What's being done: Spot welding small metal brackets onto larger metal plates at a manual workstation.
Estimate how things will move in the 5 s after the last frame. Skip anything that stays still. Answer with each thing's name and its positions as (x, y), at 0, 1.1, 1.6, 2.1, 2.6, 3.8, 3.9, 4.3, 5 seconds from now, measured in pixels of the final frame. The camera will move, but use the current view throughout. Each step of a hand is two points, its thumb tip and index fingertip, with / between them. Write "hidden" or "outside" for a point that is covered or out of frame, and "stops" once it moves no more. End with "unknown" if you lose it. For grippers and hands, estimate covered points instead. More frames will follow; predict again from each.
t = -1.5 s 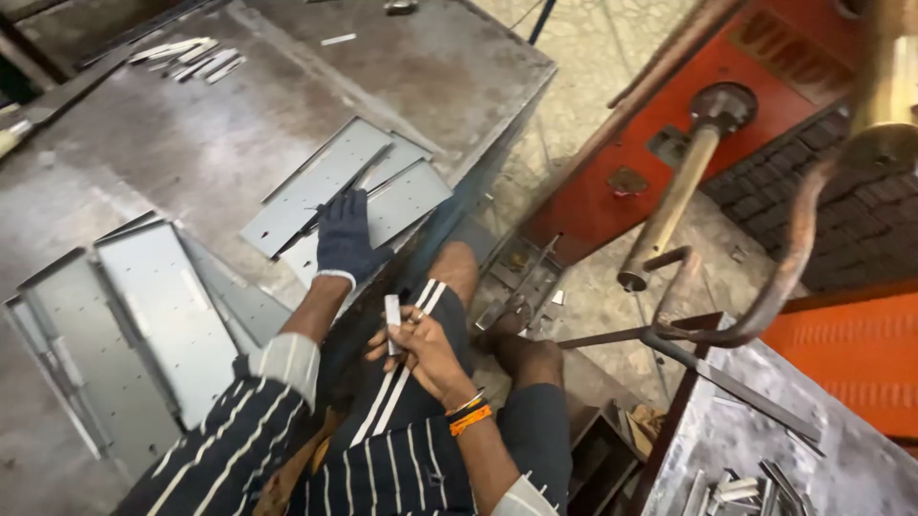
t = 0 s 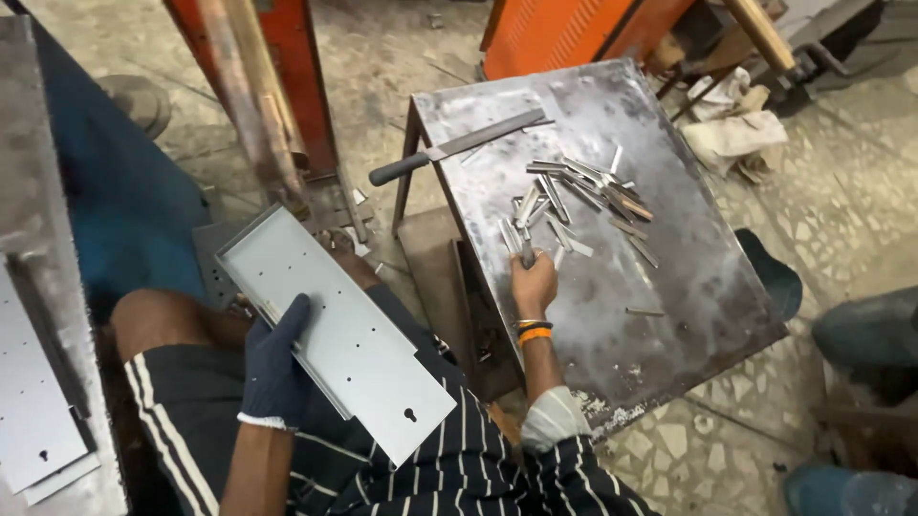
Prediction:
grey metal plate: (337, 330) (339, 319) (321, 317) (314, 311) (297, 313) (301, 292) (298, 283) (257, 235) (284, 260)
flat metal spacer bar: (526, 254) (467, 264) (342, 302) (338, 309) (348, 282) (339, 238) (343, 230) (332, 232) hidden
small metal bracket: hidden (420, 248) (298, 309) (304, 281) (310, 251) (313, 219) (313, 206) (294, 189) (315, 216)
left hand: (301, 304)/(305, 292) (312, 312)/(319, 302) (312, 322)/(309, 307) (313, 322)/(314, 315) (292, 324)/(279, 287) (284, 279)/(266, 241) (280, 270)/(265, 235) (234, 213)/(223, 189) (253, 243)/(237, 207)
right hand: (512, 255)/(525, 264) (442, 265)/(458, 265) (328, 306)/(343, 292) (330, 306)/(326, 280) (329, 278)/(331, 249) (320, 238)/(324, 215) (324, 231)/(336, 212) (324, 242)/(320, 197) (346, 275)/(344, 240)

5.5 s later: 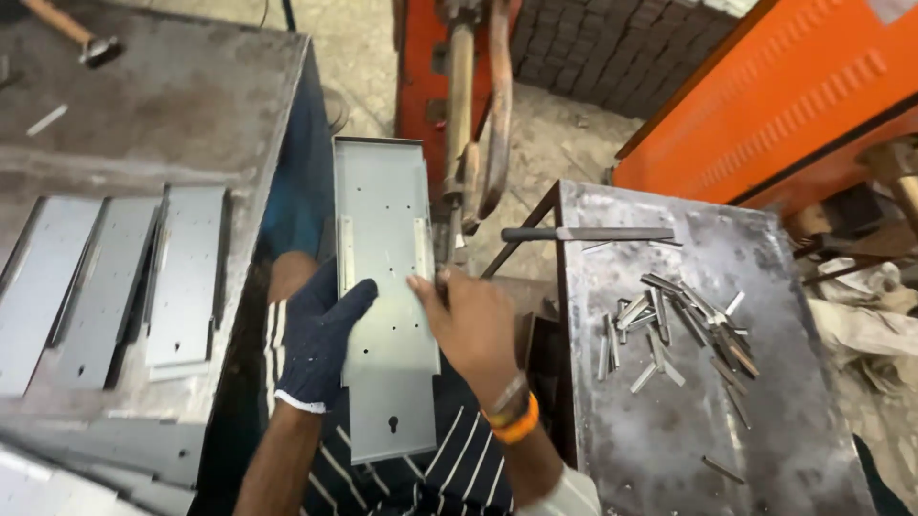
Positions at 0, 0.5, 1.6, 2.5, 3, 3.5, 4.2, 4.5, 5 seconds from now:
grey metal plate: (387, 298) (160, 422) outside outside outside hidden hidden hidden hidden
grey metal plate: (186, 272) (186, 272) (186, 272) (184, 283) (205, 308) (395, 314) (402, 326) (418, 325) (413, 319)
flat metal spacer bar: hidden (257, 382) (223, 377) (239, 383) (370, 305) (503, 298) (588, 352) (474, 318) (413, 317)
small metal bracket: hidden hidden hidden hidden hidden hidden (574, 336) (437, 303) (399, 314)
left hand: (369, 288)/(367, 257) (133, 421)/(119, 421) (74, 445)/(43, 434) (217, 322)/(121, 298) (175, 303)/(183, 290) (370, 285)/(386, 288) (364, 304)/(382, 303) (398, 315)/(404, 327) (402, 330)/(405, 343)
right hand: (412, 278)/(440, 298) (273, 396)/(294, 412) (229, 388)/(219, 394) (244, 390)/(238, 386) (376, 316)/(371, 310) (480, 294)/(486, 298) (579, 353)/(599, 357) (457, 319)/(482, 313) (429, 321)/(432, 314)

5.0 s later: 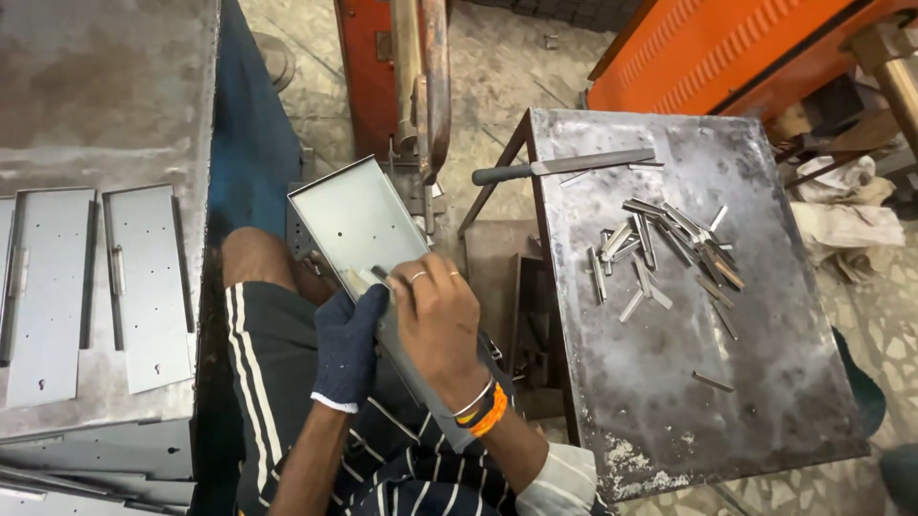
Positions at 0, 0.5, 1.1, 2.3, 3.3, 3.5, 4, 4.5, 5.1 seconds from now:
grey metal plate: (387, 280) (384, 298) (390, 306) (415, 256) (393, 207) (391, 211) (265, 285) outside outside
flat metal spacer bar: (382, 278) (438, 275) (444, 289) (470, 228) hidden hidden hidden (223, 441) (204, 393)
small metal bracket: (366, 278) (421, 258) (421, 258) (453, 198) (443, 196) (439, 191) (308, 235) outside outside
left hand: (377, 292)/(383, 305) (367, 291)/(375, 287) (369, 289)/(380, 298) (400, 229)/(395, 209) (379, 175)/(382, 155) (375, 197)/(376, 176) (265, 269)/(257, 250) outside (149, 355)/(94, 345)
right hand: (400, 280)/(402, 272) (435, 277)/(477, 258) (432, 288)/(442, 259) (454, 227)/(470, 223) (452, 237)/(454, 207) (451, 244)/(457, 205) (342, 280)/(368, 277) (240, 444)/(242, 442) (208, 397)/(205, 390)

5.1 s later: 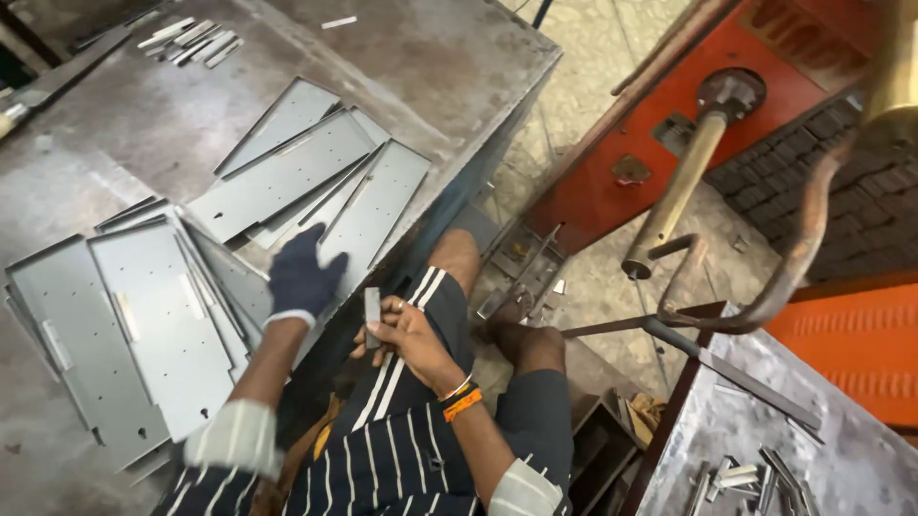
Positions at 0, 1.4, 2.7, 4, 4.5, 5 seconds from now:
grey metal plate: (373, 212) (482, 271) (545, 353) (562, 367) (553, 362) (556, 355)
flat metal spacer bar: (372, 315) hidden (689, 496) (692, 477) (601, 405) (577, 383)
small metal bracket: hidden hidden (683, 471) (686, 454) (579, 371) (572, 365)
left hand: (347, 257)/(322, 225) (470, 263)/(470, 250) (530, 329)/(531, 328) (528, 365)/(549, 348) (544, 365)/(547, 360) (545, 368)/(546, 367)
right hand: (375, 321)/(371, 312) (616, 373)/(612, 370) (683, 486)/(686, 492) (687, 451)/(686, 462) (579, 398)/(603, 387) (570, 394)/(583, 379)

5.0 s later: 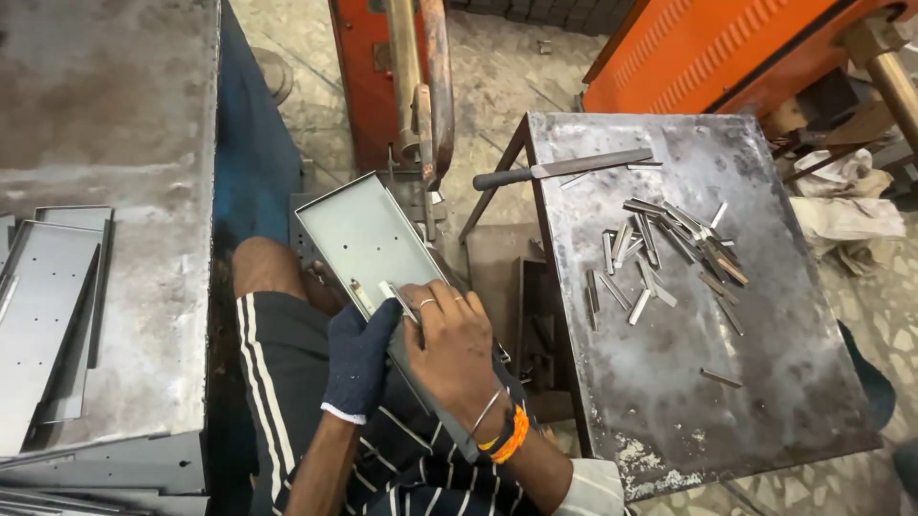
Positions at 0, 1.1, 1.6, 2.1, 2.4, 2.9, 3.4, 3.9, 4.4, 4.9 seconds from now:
grey metal plate: (390, 287) (375, 277) (381, 269) (371, 239) (349, 181) (368, 201) (363, 259) (46, 457) outside outside
flat metal spacer bar: (403, 305) (445, 248) (450, 245) (453, 227) hidden hidden hidden (210, 401) (165, 452) (210, 391)
small metal bracket: (387, 294) (427, 220) (433, 221) (434, 195) (404, 145) (423, 161) (414, 196) hidden hidden hidden
left hand: (391, 305)/(399, 300) (391, 273)/(383, 236) (393, 264)/(387, 234) (394, 235)/(388, 206) (369, 179)/(367, 153) (380, 194)/(373, 164) (362, 240)/(359, 215) (90, 435)/(70, 430) outside (104, 355)/outside
right hand: (406, 318)/(405, 298) (435, 243)/(440, 206) (436, 238)/(441, 219) (440, 225)/(450, 202) (437, 230)/(440, 187) (445, 249)/(449, 205) (434, 260)/(442, 228) (234, 419)/(253, 412) (183, 459)/(175, 455) (213, 407)/(207, 395)

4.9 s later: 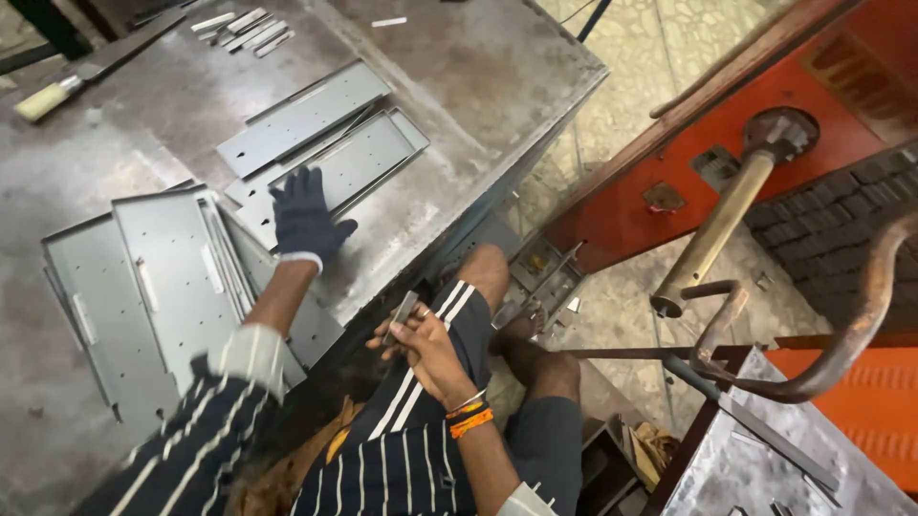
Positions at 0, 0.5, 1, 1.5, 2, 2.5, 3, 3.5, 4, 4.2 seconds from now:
grey metal plate: (349, 169) (374, 184) (401, 210) (469, 229) (598, 369) (611, 392) (630, 404) (623, 395) (632, 402) (643, 410)
flat metal spacer bar: (403, 312) (411, 314) (414, 317) (606, 344) outside (677, 513) (619, 409) (638, 392) (653, 410) (643, 406)
small metal bracket: hidden hidden hidden hidden hidden (674, 499) (623, 381) (620, 380) (648, 388) (640, 381)
left hand: (354, 223)/(313, 168) (373, 233)/(340, 178) (389, 224)/(371, 193) (437, 207)/(432, 184) (562, 323)/(558, 313) (571, 345)/(567, 338) (582, 374)/(577, 373) (577, 378)/(576, 375) (582, 380)/(579, 372) (586, 377)/(583, 368)
right hand: (397, 326)/(397, 312) (410, 322)/(405, 310) (411, 325)/(406, 309) (584, 333)/(581, 348) (670, 497)/(672, 506) (673, 502)/(674, 514) (617, 408)/(624, 402) (641, 396)/(643, 393) (640, 404)/(658, 391) (638, 404)/(664, 398)

